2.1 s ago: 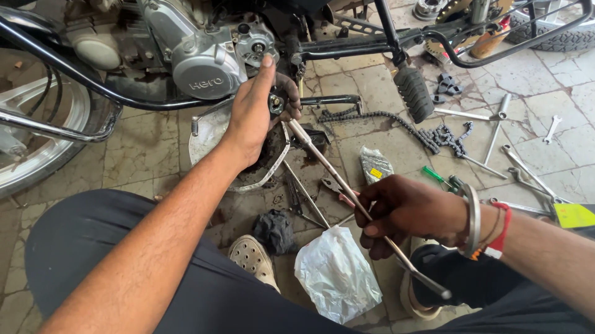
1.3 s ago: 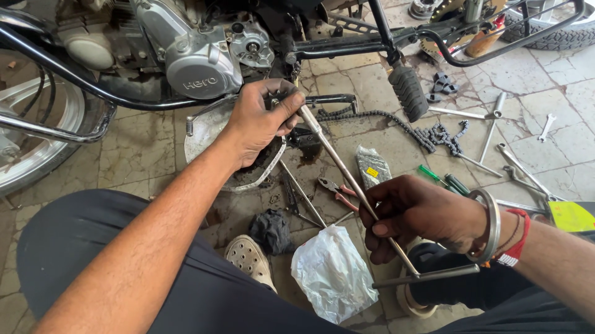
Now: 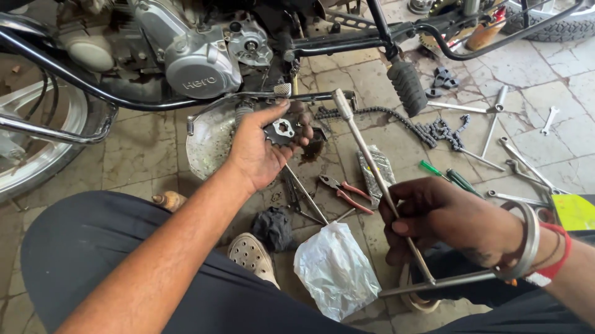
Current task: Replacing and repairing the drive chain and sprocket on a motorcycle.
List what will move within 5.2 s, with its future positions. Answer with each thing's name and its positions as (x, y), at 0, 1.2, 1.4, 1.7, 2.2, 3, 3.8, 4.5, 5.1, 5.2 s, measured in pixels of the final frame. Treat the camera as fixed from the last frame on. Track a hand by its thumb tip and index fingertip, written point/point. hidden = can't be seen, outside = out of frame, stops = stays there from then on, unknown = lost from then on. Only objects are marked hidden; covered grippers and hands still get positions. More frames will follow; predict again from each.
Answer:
T-handle socket wrench: (384, 188) (367, 215) (359, 214) (353, 206) (357, 203) (361, 198) (411, 129) (417, 126) (446, 100) (449, 98)
small black front sprocket: (283, 131) (296, 130) hidden hidden hidden (285, 140) (308, 120) (313, 123) (324, 121) (325, 120)
silver sprocket lock plate: (284, 128) hidden hidden hidden hidden (282, 145) (312, 122) (318, 125) (324, 125) (325, 124)
left hand: (282, 101)/(299, 109) (298, 107)/(312, 131) (300, 109)/(310, 131) (297, 105)/(309, 126) (300, 111)/(311, 132) (289, 114)/(297, 128) (284, 106)/(309, 89) (288, 105)/(314, 90) (314, 94)/(322, 99) (306, 92)/(319, 97)
right hand: (395, 232)/(386, 225) (388, 242)/(359, 243) (376, 247)/(369, 246) (362, 238)/(364, 242) (361, 237)/(367, 244) (367, 219)/(373, 222) (462, 151)/(439, 121) (472, 140)/(434, 112) (515, 130)/(480, 93) (516, 126)/(485, 92)

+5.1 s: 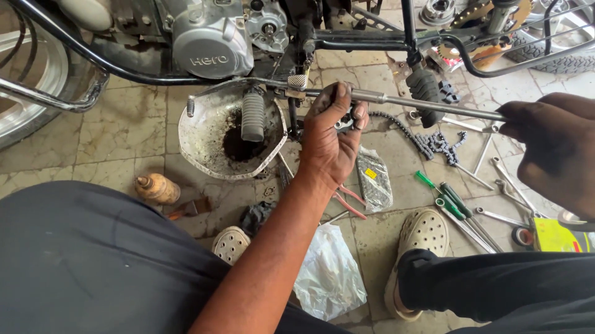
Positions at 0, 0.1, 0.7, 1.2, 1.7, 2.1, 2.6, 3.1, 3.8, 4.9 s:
T-handle socket wrench: (470, 111) (472, 110) (401, 108) (387, 119) (390, 50) (340, 1) (283, 32) (289, 28) (294, 29) (290, 33)
small black front sprocket: (345, 116) (343, 115) (383, 147) (385, 157) (355, 102) (292, 52) (280, 46) (281, 48) (288, 50) (288, 53)
silver sprocket lock plate: (344, 121) (342, 119) (391, 157) (397, 174) hidden hidden hidden hidden hidden hidden
left hand: (340, 86)/(346, 93) (328, 82)/(340, 90) (361, 122)/(400, 115) (372, 141)/(396, 136) (323, 106)/(328, 124) (286, 55)/(276, 58) (273, 42)/(273, 49) (276, 52)/(274, 50) (280, 56)/(275, 52) (279, 62)/(277, 58)
right hand: (533, 151)/(507, 110) (535, 146)/(511, 110) (408, 137)/(418, 118) (401, 158)/(411, 146) (365, 104)/(373, 100) (298, 50)/(304, 44) (298, 45)/(292, 27) (300, 38)/(302, 35) (300, 44)/(305, 35) (301, 50)/(308, 43)

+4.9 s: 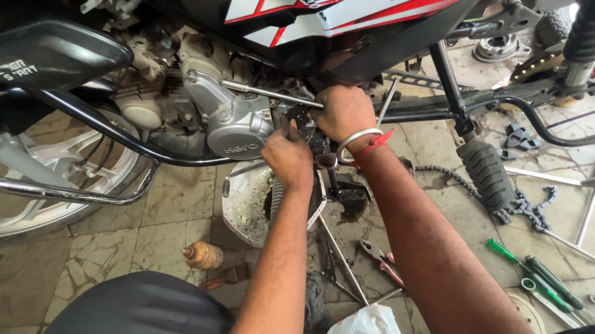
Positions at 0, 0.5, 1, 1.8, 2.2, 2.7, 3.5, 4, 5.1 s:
T-handle socket wrench: (299, 100) (300, 100) (301, 102) (300, 102) (300, 99) (301, 97) (299, 99) (366, 194) (391, 291)
small black front sprocket: (299, 119) (299, 119) (298, 118) (298, 118) (298, 116) (301, 115) (298, 114) (290, 102) (290, 102)
left hand: (291, 128)/(291, 123) (295, 138)/(292, 135) (296, 134)/(293, 135) (304, 131)/(291, 116) (306, 129)/(293, 117) (309, 121)/(286, 113) (312, 118)/(284, 109) (282, 148)/(296, 147) (304, 183)/(330, 165)
right hand: (312, 115)/(319, 107) (309, 112)/(315, 102) (310, 114)/(316, 106) (309, 113)/(315, 106) (310, 113)/(316, 104) (312, 113)/(318, 105) (310, 110)/(314, 106) (360, 201)/(371, 208) (341, 207)/(353, 204)

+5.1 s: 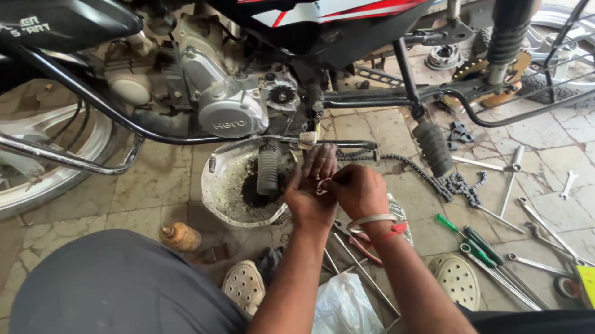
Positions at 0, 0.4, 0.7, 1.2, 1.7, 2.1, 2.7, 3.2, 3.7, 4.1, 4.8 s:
silver sprocket lock plate: (323, 186) (325, 168) (323, 141) (286, 125) (278, 99) (281, 104) (287, 103) stops
left hand: (294, 163)/(317, 147) (296, 155)/(315, 145) (307, 140)/(316, 134) (283, 126)/(282, 126) (277, 100)/(271, 95) (248, 95)/(259, 86) (287, 100)/(283, 99) (292, 103)/(286, 103) (289, 103)/(280, 101) (286, 101)/(277, 99) (282, 96)/(281, 94)
right hand: (327, 182)/(336, 180) (334, 169)/(336, 161) (336, 151)/(335, 141) (293, 127)/(295, 118) (282, 108)/(284, 102) (282, 109)/(288, 108) (289, 108)/(294, 107) (288, 109)/(296, 109) (288, 109)/(294, 108) (287, 109)/(291, 110) (280, 104)/(291, 106)

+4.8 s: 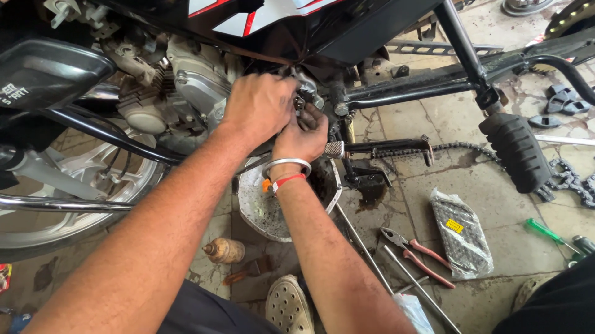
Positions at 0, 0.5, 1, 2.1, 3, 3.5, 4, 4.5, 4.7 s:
left hand: (286, 99)/(286, 96) (284, 101)/(284, 99) (289, 104)/(288, 97) (282, 102)/(278, 97) (284, 95)/(286, 89) (293, 113)/(299, 138) (286, 134)/(298, 133) (263, 105)/(267, 106) (261, 105)/(265, 108)
right hand: (291, 106)/(306, 104) (294, 104)/(307, 106) (290, 105)/(312, 105) (291, 104)/(305, 99) (290, 103)/(312, 102) (280, 167)/(285, 150) (298, 156)/(311, 148) (298, 114)/(306, 110) (300, 114)/(308, 109)

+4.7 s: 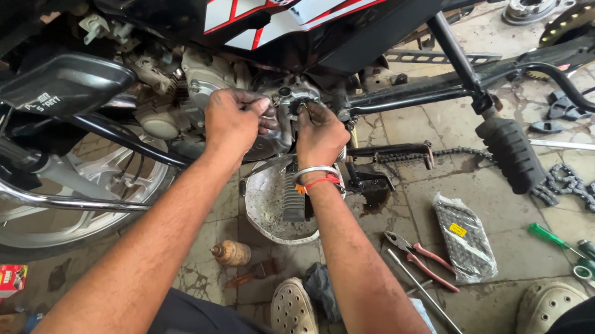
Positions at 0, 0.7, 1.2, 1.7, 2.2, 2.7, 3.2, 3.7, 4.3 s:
left hand: (267, 99)/(270, 102) (270, 104)/(272, 107) (274, 107)/(276, 107) (275, 107)/(276, 106) (275, 108)/(275, 107) (277, 108)/(277, 107) (278, 112)/(288, 98) (289, 116)/(292, 108) (284, 119)/(286, 111)

